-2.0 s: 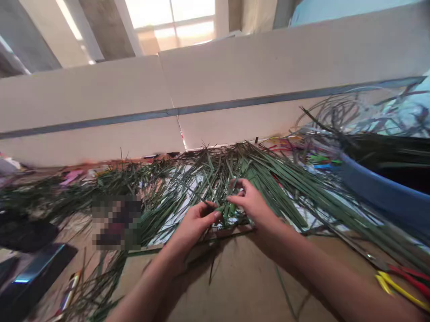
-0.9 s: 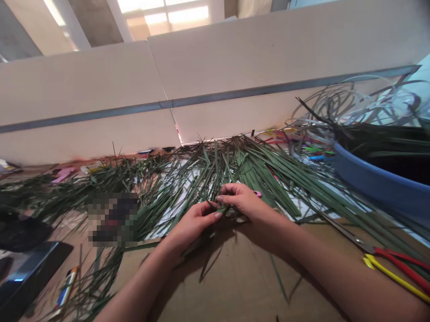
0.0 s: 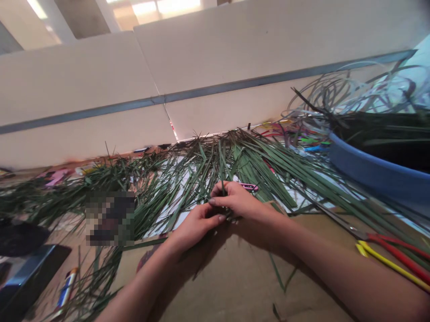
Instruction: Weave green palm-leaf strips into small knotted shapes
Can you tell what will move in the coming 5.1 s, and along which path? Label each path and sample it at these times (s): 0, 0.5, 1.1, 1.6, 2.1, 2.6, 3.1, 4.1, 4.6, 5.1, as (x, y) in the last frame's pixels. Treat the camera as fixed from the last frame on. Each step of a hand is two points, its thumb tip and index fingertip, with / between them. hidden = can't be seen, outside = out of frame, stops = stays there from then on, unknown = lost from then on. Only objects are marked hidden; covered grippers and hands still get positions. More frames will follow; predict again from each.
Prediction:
small woven green palm-leaf piece: (225, 210) (217, 205) (207, 199) (206, 201) (176, 189) (182, 187) (185, 183) (189, 188) (192, 191) (194, 191)
left hand: (227, 218)/(229, 216) (218, 203)/(216, 201) (206, 195)/(204, 191) (204, 193)/(201, 190) (173, 180)/(168, 181) (179, 181)/(174, 180) (179, 184)/(176, 180) (184, 190)/(184, 185) (188, 193)/(188, 188) (190, 195)/(190, 190)
right hand: (212, 203)/(215, 201) (216, 179)/(216, 171) (210, 203)/(214, 204) (208, 209)/(212, 208) (225, 192)/(232, 195) (239, 185)/(238, 185) (247, 180)/(244, 182) (221, 184)/(216, 185) (219, 179)/(221, 190) (219, 179)/(222, 191)

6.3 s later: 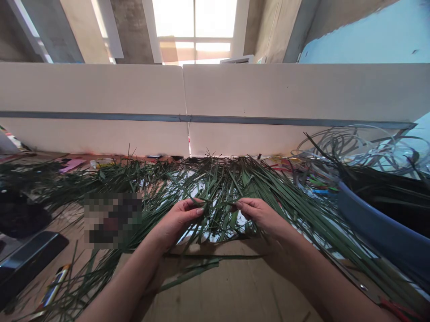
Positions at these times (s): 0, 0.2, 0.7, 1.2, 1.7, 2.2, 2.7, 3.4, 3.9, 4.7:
small woven green palm-leaf piece: (208, 208) (208, 209) (208, 209) (208, 209) (217, 222) (218, 227) (218, 228) (216, 230) (218, 221) (206, 209)
left hand: (205, 211)/(205, 206) (206, 211)/(205, 205) (205, 212)/(205, 205) (206, 213)/(206, 207) (213, 229)/(212, 223) (214, 234)/(214, 228) (215, 234)/(214, 229) (216, 245)/(219, 241) (215, 225)/(217, 221) (204, 208)/(204, 203)
right hand: (234, 202)/(235, 214) (234, 202)/(233, 213) (234, 204)/(235, 214) (238, 199)/(240, 210) (234, 205)/(236, 218) (233, 206)/(234, 219) (234, 208)/(235, 220) (228, 214)/(232, 219) (234, 200)/(236, 208) (218, 231)/(213, 226)

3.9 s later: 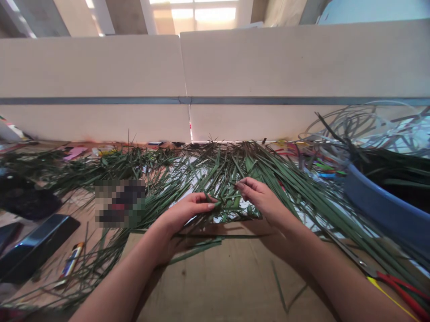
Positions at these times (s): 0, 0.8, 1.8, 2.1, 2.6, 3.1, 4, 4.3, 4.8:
small woven green palm-leaf piece: (220, 204) (208, 192) (207, 188) (209, 191) (218, 203) (219, 204) (219, 199) (219, 198) (226, 207)
left hand: (217, 207)/(219, 204) (206, 191)/(206, 187) (205, 186)/(202, 183) (206, 190)/(204, 186) (216, 199)/(212, 193) (221, 201)/(214, 195) (218, 197)/(214, 192) (219, 199)/(217, 194) (224, 212)/(226, 210)
right hand: (237, 184)/(239, 192) (221, 213)/(216, 209) (228, 212)/(230, 208) (224, 214)/(227, 213) (220, 213)/(225, 212) (226, 215)/(225, 214) (221, 207)/(227, 210) (221, 207)/(227, 209) (238, 182)/(240, 190)

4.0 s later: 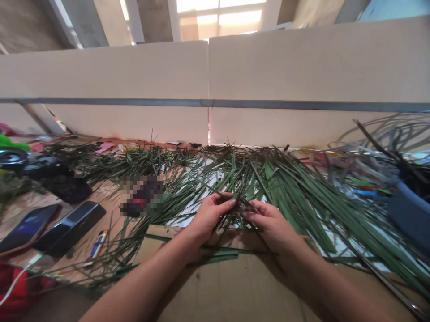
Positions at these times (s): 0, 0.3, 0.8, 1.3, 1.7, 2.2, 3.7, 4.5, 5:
small woven green palm-leaf piece: (239, 204) (239, 203) (246, 213) (247, 219) (245, 228) (243, 233) (241, 235) (229, 196) (232, 201)
left hand: (239, 202)/(233, 196) (240, 204)/(236, 198) (244, 218)/(245, 216) (244, 228)/(245, 225) (244, 238)/(248, 238) (240, 243)/(244, 245) (240, 246)/(245, 248) (226, 192)/(222, 188) (229, 193)/(222, 187)
right hand: (241, 213)/(246, 216) (242, 213)/(247, 215) (261, 189)/(261, 197) (251, 199)/(255, 208) (250, 206)/(257, 215) (253, 210)/(258, 218) (253, 211)/(258, 217) (256, 198)/(261, 208) (247, 209)/(252, 217)

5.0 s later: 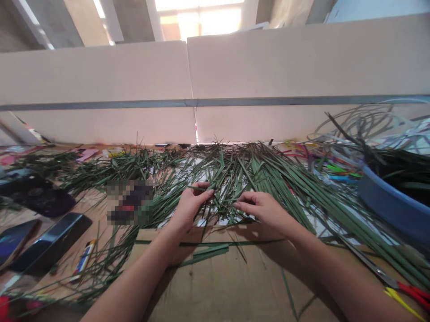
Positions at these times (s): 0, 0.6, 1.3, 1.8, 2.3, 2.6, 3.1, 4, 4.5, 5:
small woven green palm-leaf piece: (220, 199) (222, 201) (223, 202) (221, 199) (220, 194) (227, 196) (232, 200) (229, 203) (229, 207) (228, 209)
left hand: (216, 191)/(210, 186) (218, 192)/(213, 187) (219, 194)/(215, 188) (217, 191)/(213, 185) (216, 190)/(213, 184) (223, 195)/(219, 189) (231, 202)/(226, 195) (227, 207)/(226, 201) (226, 211)/(226, 207) (225, 213)/(227, 209)
right hand: (234, 204)/(239, 212) (233, 206)/(238, 214) (232, 208)/(239, 216) (233, 206)/(240, 214) (236, 194)/(242, 203) (244, 183)/(245, 192) (245, 184)/(243, 194) (245, 186)/(249, 195) (244, 191)/(251, 200) (244, 194)/(250, 202)

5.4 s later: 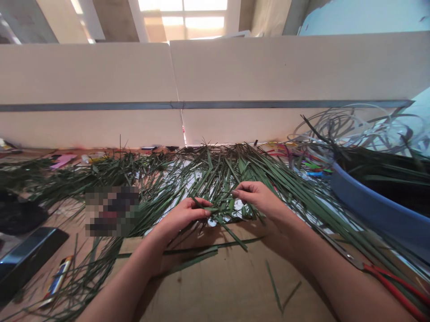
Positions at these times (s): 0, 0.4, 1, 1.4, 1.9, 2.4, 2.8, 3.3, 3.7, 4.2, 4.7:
small woven green palm-leaf piece: (216, 210) (213, 204) (212, 212) (218, 208) (218, 196) (222, 203) (220, 201) (213, 199) (214, 200) (214, 198) (217, 206)
left hand: (213, 214)/(214, 209) (208, 204)/(208, 197) (213, 234)/(221, 228) (215, 215)/(220, 206) (198, 186)/(196, 192) (220, 200)/(219, 203) (218, 202)/(217, 200) (210, 197)/(210, 195) (212, 199)/(212, 197) (211, 197)/(212, 194) (228, 212)/(222, 213)
right hand: (230, 192)/(237, 200) (231, 186)/(235, 194) (217, 216)/(215, 207) (216, 207)/(223, 209) (239, 182)/(245, 186) (224, 194)/(229, 194) (227, 190)/(229, 193) (225, 194)/(227, 199) (226, 195)/(228, 201) (229, 188)/(231, 194) (218, 206)/(219, 201)

